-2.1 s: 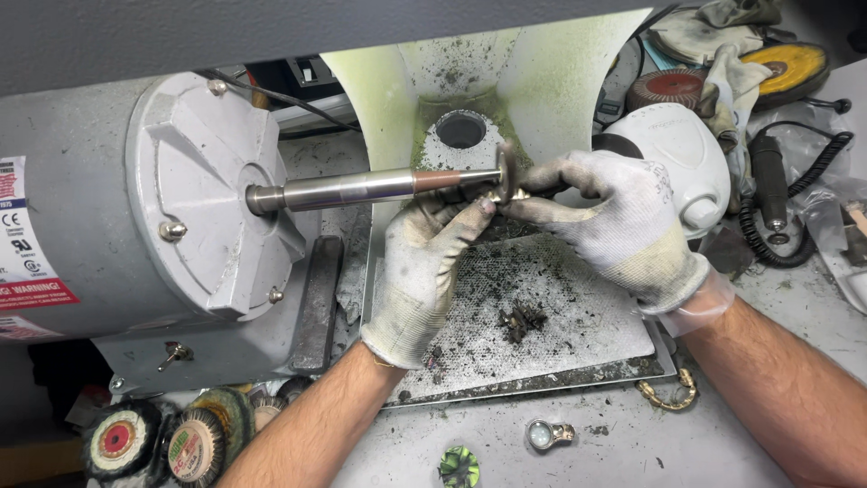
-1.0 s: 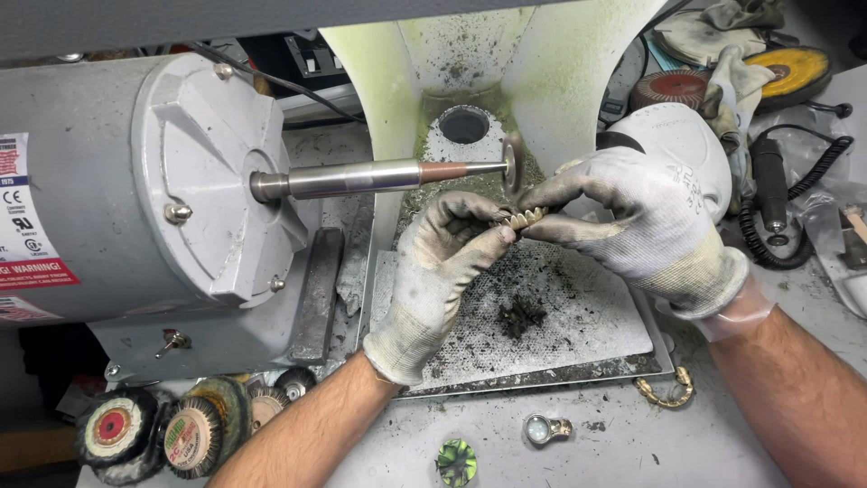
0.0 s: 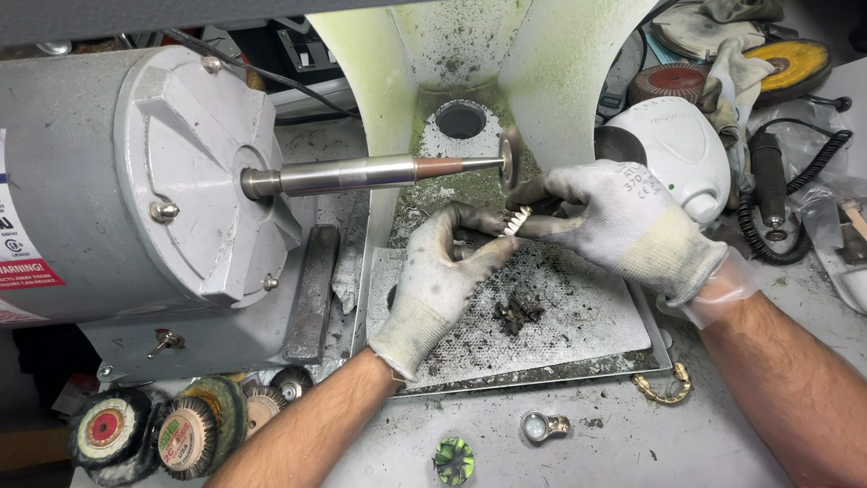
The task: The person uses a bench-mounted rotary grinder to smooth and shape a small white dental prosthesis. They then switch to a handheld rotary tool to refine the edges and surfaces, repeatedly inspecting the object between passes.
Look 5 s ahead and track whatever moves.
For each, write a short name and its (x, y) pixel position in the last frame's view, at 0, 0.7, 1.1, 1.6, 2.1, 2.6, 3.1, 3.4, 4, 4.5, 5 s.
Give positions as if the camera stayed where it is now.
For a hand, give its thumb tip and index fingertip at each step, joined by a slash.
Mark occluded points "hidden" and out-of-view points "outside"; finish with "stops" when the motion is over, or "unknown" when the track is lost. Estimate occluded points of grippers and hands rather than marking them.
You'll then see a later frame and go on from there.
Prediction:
gold dental prosthesis (row of teeth): (516, 221) hidden hidden (480, 262) (487, 255) (488, 251) (476, 262) (488, 228) (486, 217) (497, 208) (505, 191)
dark lump of polishing compound: (516, 313) (497, 315) (485, 222) (495, 199) (500, 197) (509, 191) (507, 313) stops
left hand: (513, 241)/(500, 229) (456, 271)/(476, 243) (459, 287)/(466, 235) (473, 289)/(474, 204) (484, 292)/(479, 195) (491, 288)/(487, 193) (480, 290)/(478, 226) (502, 248)/(474, 190) (487, 210)/(484, 194) (488, 207)/(478, 192) (488, 188)/(486, 173)
right hand: (518, 229)/(516, 203) (506, 311)/(527, 284) (508, 233)/(523, 212) (517, 201)/(530, 172) (520, 208)/(534, 178) (525, 203)/(542, 172) (515, 269)/(519, 263) (510, 250)/(499, 218) (483, 237)/(486, 199) (500, 208)/(504, 183) (509, 194)/(517, 171)

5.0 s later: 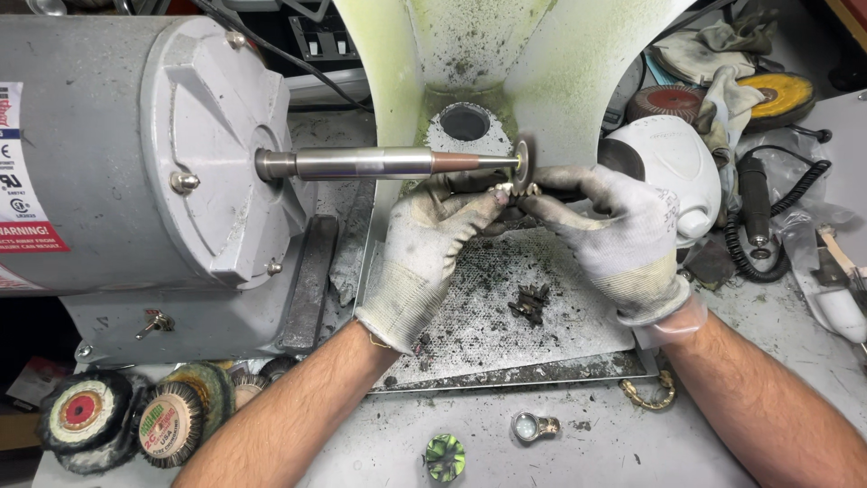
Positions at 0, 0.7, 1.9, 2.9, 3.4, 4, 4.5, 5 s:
gold dental prosthesis (row of teeth): (518, 190) (519, 189) (514, 185) (517, 184) (510, 212) (512, 192) (516, 186) (526, 184)
left hand: (502, 185)/(500, 171) (504, 196)/(507, 178) (498, 194)/(498, 180) (496, 191)/(498, 180) (496, 216)/(481, 195) (500, 194)/(501, 186) (497, 194)/(498, 184) (511, 192)/(520, 178)
right hand: (522, 193)/(531, 171) (535, 193)/(537, 173) (529, 189)/(537, 163) (525, 189)/(531, 170) (527, 220)/(535, 198) (518, 197)/(524, 181) (530, 195)/(533, 173) (543, 194)/(539, 170)

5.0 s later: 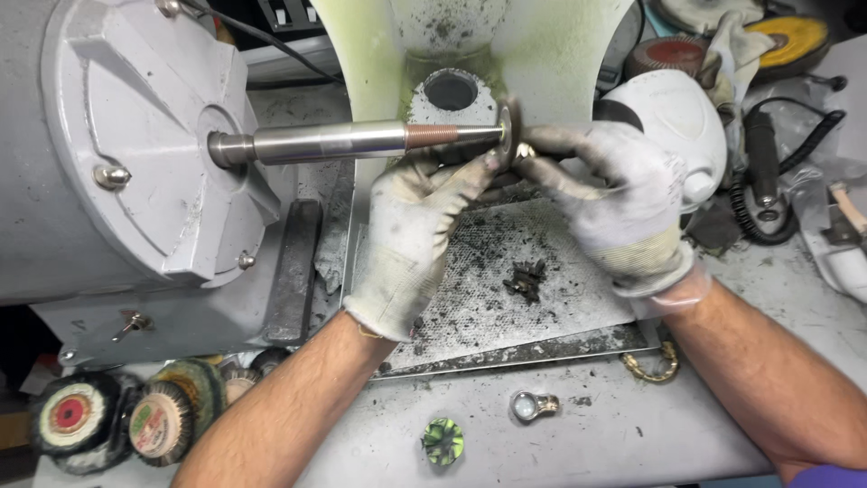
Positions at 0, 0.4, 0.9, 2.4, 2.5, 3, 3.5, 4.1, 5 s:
gold dental prosthesis (row of teeth): (512, 153) (502, 153) (500, 155) (495, 177) (494, 168) (501, 155) (501, 150) (502, 150) (530, 209)
left hand: (495, 163)/(506, 147) (482, 162)/(491, 141) (475, 171)/(471, 184) (476, 189)/(467, 169) (474, 177)/(467, 157) (482, 161)/(479, 143) (482, 159)/(482, 142) (476, 163)/(468, 166) (487, 213)/(494, 185)
right hand: (532, 164)/(527, 137) (519, 156)/(520, 135) (516, 164)/(522, 135) (500, 192)/(499, 163) (501, 179)/(503, 162) (512, 158)/(516, 147) (517, 162)/(519, 140) (517, 157)/(518, 137) (544, 226)/(559, 184)

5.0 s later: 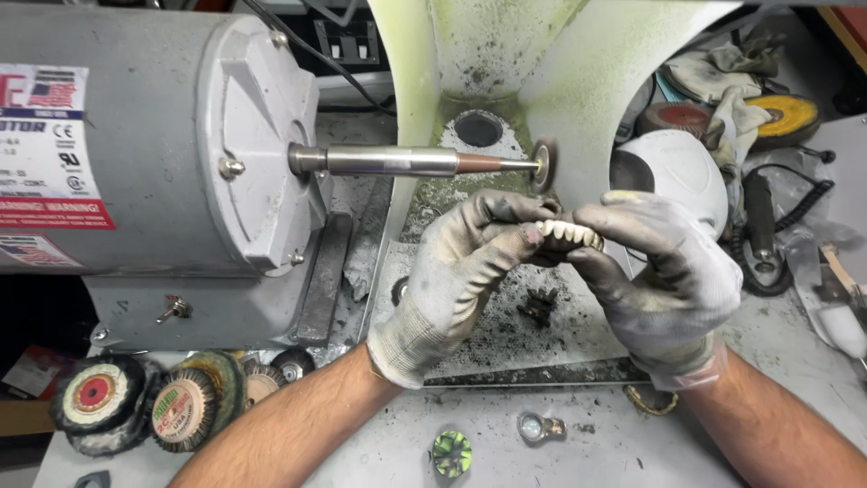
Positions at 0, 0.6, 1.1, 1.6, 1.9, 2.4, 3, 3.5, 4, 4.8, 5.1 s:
gold dental prosthesis (row of teeth): (568, 233) (564, 230) (530, 205) (524, 194) (528, 193) (530, 188) (535, 187) (537, 182) (541, 186) (535, 214) (525, 212)
left hand: (530, 233)/(535, 211) (527, 230)/(529, 204) (507, 214)/(508, 197) (509, 201)/(505, 169) (512, 198)/(516, 173) (515, 196)/(516, 173) (520, 194)/(532, 180) (521, 191)/(530, 173) (522, 195)/(530, 179) (518, 227)/(516, 207) (508, 213)/(504, 196)
right hand: (580, 248)/(593, 215) (574, 238)/(593, 210) (541, 224)/(551, 192) (544, 198)/(543, 183) (549, 195)/(550, 184) (548, 191)/(551, 176) (550, 193)/(555, 175) (551, 188)/(551, 171) (552, 191)/(554, 175) (553, 224)/(560, 211) (531, 221)/(542, 207)

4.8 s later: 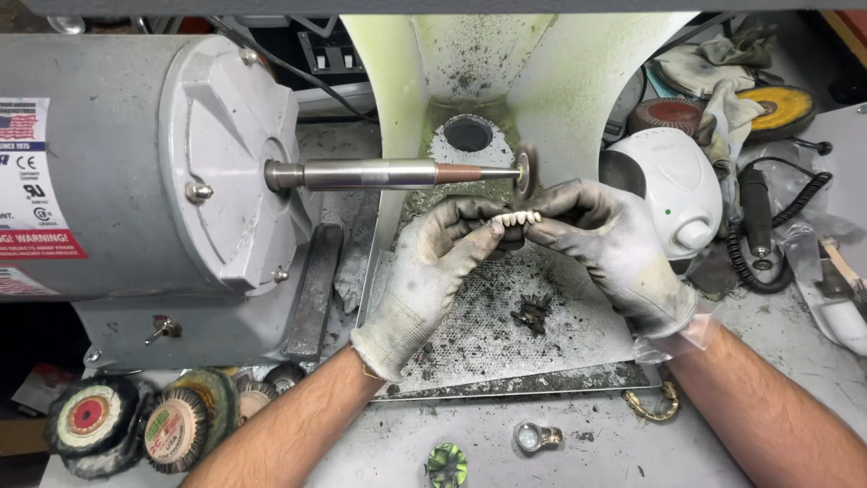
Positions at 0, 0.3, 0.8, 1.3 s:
gold dental prosthesis (row of teeth): (515, 218) (505, 216) (509, 207) (512, 194)
left hand: (496, 232)/(495, 212) (486, 218)/(483, 201) (502, 212)/(489, 193) (505, 198)/(495, 187)
right hand: (533, 227)/(540, 213) (511, 225)/(522, 210) (505, 212)/(516, 202) (512, 194)/(520, 187)

